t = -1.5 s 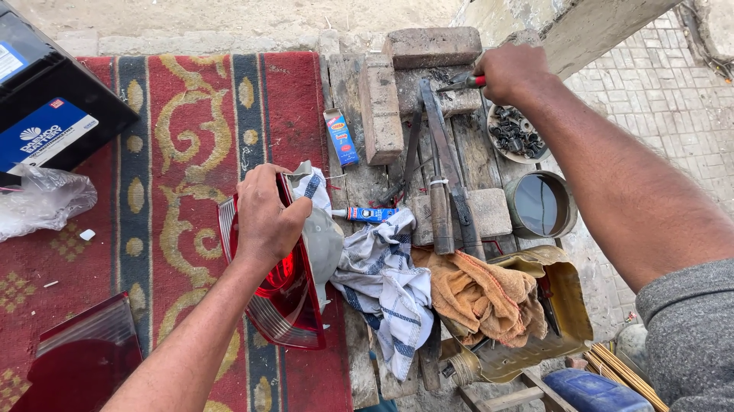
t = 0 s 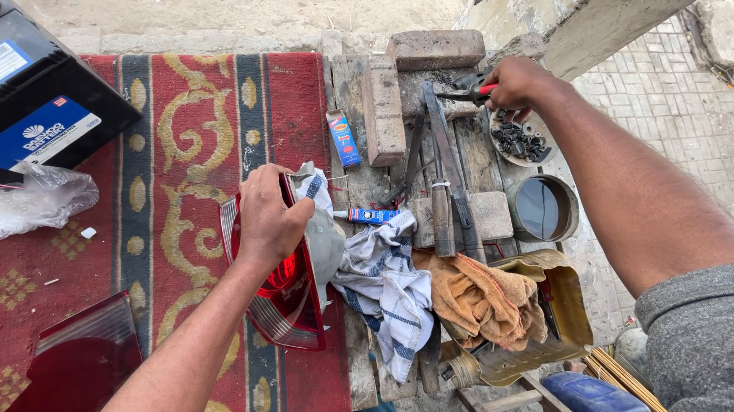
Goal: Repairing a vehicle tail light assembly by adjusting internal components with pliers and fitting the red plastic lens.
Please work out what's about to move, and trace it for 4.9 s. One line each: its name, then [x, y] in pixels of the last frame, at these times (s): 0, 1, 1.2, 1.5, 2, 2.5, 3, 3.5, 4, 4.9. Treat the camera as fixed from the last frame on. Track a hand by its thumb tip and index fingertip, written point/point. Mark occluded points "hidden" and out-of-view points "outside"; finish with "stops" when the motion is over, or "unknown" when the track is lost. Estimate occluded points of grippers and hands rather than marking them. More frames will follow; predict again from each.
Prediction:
right hand: [490, 106]/[485, 100] [475, 94]/[475, 91] [486, 100]/[480, 93] [490, 100]/[482, 96] [494, 105]/[485, 95] [494, 108]/[483, 95] [468, 78]/[467, 93] [490, 99]/[480, 97] [487, 112]/[479, 97] [490, 115]/[482, 96]

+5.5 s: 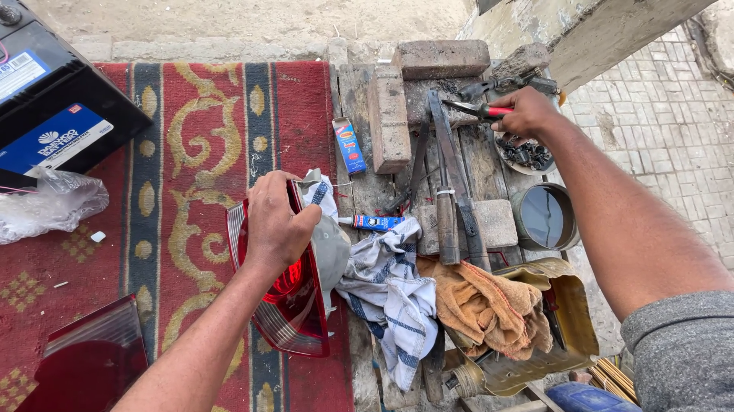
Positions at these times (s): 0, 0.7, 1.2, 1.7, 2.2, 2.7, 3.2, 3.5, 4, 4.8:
left hand: [308, 212]/[299, 184] [307, 213]/[299, 185] [304, 213]/[297, 186] [303, 215]/[295, 190] [303, 215]/[295, 189] [303, 218]/[296, 190] [304, 216]/[299, 189] [309, 219]/[302, 191] [325, 225]/[321, 197] [311, 217]/[304, 187]
right hand: [491, 127]/[490, 107] [490, 127]/[492, 108] [497, 127]/[483, 114] [486, 138]/[478, 126] [490, 142]/[484, 123] [493, 137]/[484, 116] [497, 137]/[486, 118] [496, 135]/[485, 117] [494, 140]/[487, 120] [501, 134]/[491, 114]

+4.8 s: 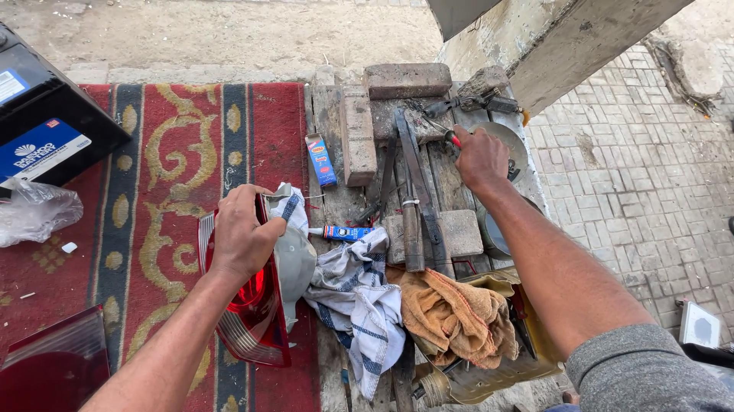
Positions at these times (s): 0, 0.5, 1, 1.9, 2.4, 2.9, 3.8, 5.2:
red and grey tail light assembly: [260, 279] [261, 276] [260, 275] [259, 274] [258, 274] [258, 274] [249, 277] [245, 278]
red-handled needle-nose pliers: [451, 136] [449, 138] [448, 139] [448, 139] [449, 140] [448, 140] [379, 193] [314, 226]
left hand: [276, 227]/[270, 199] [271, 226]/[264, 199] [269, 228]/[260, 201] [271, 227]/[260, 198] [270, 224]/[260, 196] [270, 224]/[261, 197] [264, 231]/[262, 203] [254, 244]/[257, 210]
right hand: [464, 151]/[455, 132] [462, 153]/[453, 134] [459, 154]/[451, 135] [461, 153]/[452, 134] [461, 154]/[453, 135] [460, 156]/[453, 135] [382, 219]/[382, 187] [317, 241]/[304, 214]

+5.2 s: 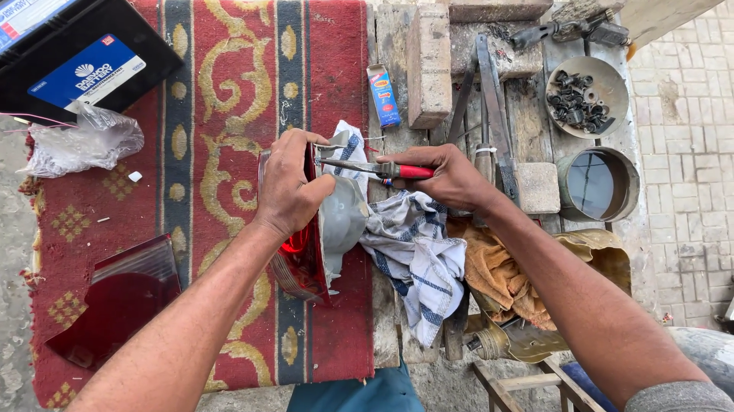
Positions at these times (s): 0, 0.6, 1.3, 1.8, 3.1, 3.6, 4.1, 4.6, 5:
right hand: [389, 188]/[378, 157] [386, 189]/[376, 159] [394, 190]/[380, 158] [400, 195]/[387, 164] [392, 195]/[381, 163] [396, 196]/[385, 169] [400, 195]/[386, 167] [410, 191]/[395, 166] [412, 189]/[395, 164]

